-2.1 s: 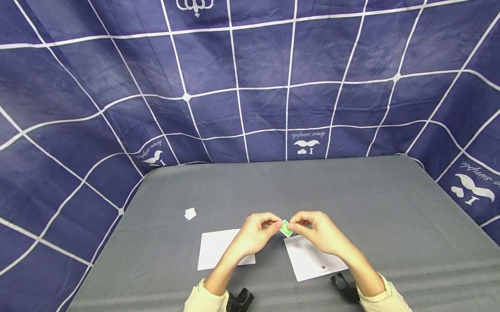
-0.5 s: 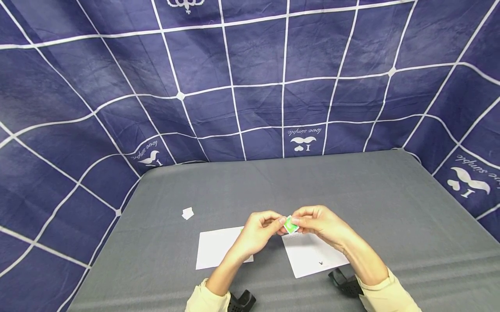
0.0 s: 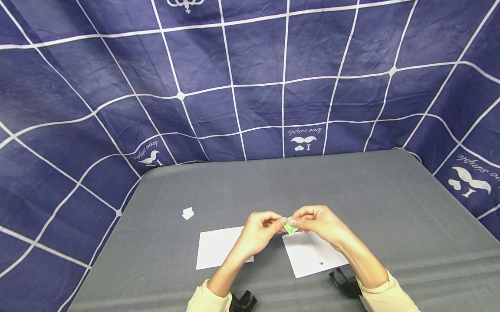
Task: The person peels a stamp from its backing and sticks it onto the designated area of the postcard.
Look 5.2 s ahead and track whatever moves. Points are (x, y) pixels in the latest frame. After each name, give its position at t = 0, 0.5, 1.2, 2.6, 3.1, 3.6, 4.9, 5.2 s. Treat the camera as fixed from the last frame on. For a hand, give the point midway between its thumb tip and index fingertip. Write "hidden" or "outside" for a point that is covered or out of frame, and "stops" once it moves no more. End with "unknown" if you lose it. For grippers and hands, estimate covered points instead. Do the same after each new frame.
green postage stamp: (291, 226) (294, 225) (303, 215) (322, 235) stops
left hand: (285, 226) (284, 227) (306, 262) unknown
right hand: (290, 225) (293, 223) (304, 213) (324, 237) stops

